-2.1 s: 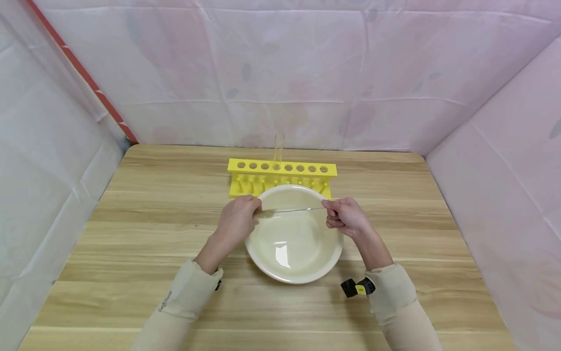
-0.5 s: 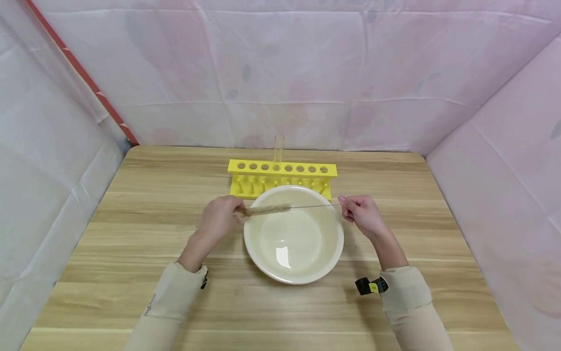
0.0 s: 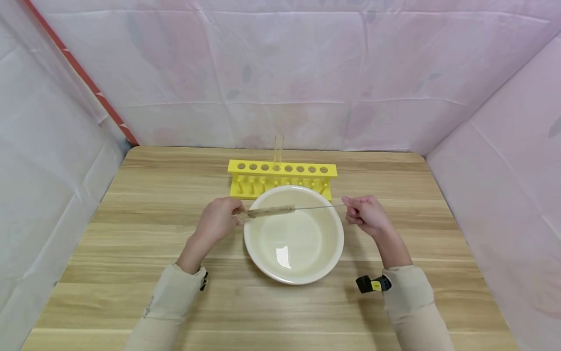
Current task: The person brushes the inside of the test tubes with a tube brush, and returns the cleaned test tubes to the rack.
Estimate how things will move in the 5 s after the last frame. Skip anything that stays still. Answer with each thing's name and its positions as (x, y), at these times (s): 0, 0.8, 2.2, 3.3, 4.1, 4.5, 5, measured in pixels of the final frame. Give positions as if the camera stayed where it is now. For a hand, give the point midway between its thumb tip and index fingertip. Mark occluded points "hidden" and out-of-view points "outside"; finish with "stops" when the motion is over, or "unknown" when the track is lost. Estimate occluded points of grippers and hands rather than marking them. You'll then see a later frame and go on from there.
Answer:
wire tube brush with brown bristles: (298, 209) (308, 209) (320, 207) (334, 201) (337, 203) (327, 206) (328, 203)
clear glass test tube: (240, 214) (237, 216) (231, 213) (226, 210) (225, 212) (230, 212) (229, 212)
left hand: (251, 220) (250, 220) (240, 218) (232, 217) stops
right hand: (361, 208) (371, 210) (381, 209) (395, 209) (399, 212) (390, 212) (391, 211)

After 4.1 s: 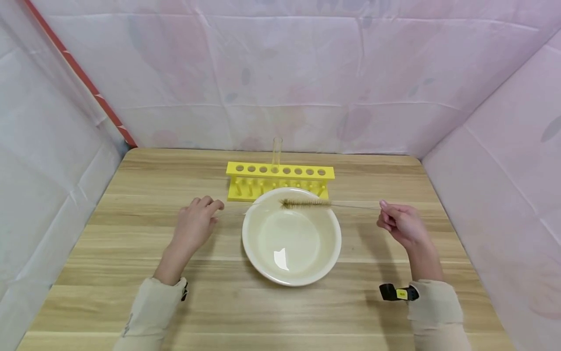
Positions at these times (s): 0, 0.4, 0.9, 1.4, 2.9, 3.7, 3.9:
wire tube brush with brown bristles: (335, 205) (325, 208) (326, 205) (324, 207) (304, 207) (292, 205) hidden
clear glass test tube: (224, 214) (228, 214) (228, 214) (230, 214) (242, 212) (249, 208) hidden
left hand: (225, 216) (230, 217) (229, 218) (231, 218) (244, 215) (254, 212) unknown
right hand: (396, 213) (386, 213) (387, 213) (384, 214) (364, 213) (350, 208) unknown

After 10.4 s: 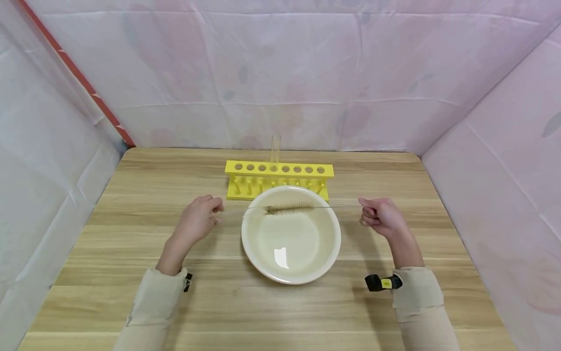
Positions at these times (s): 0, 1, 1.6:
wire tube brush with brown bristles: (317, 207) (331, 208) (329, 209)
clear glass test tube: (224, 211) (222, 176) (229, 145)
left hand: (224, 220) (223, 187) (235, 160)
right hand: (382, 207) (393, 214) (389, 214)

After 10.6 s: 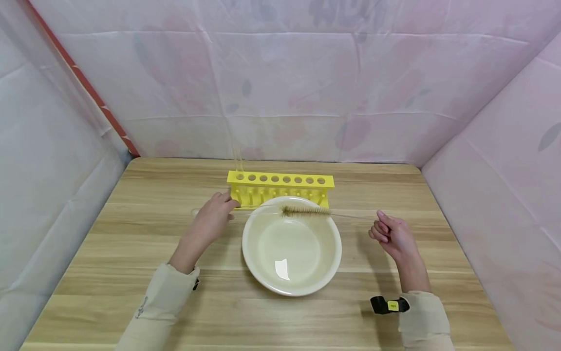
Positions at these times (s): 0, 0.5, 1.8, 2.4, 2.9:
wire tube brush with brown bristles: (333, 214) (329, 215) (326, 213) (320, 215) (317, 212)
clear glass test tube: (233, 212) (235, 215) (240, 216) (245, 217) (248, 215)
right hand: (397, 224) (393, 222) (387, 220) (381, 220) (379, 217)

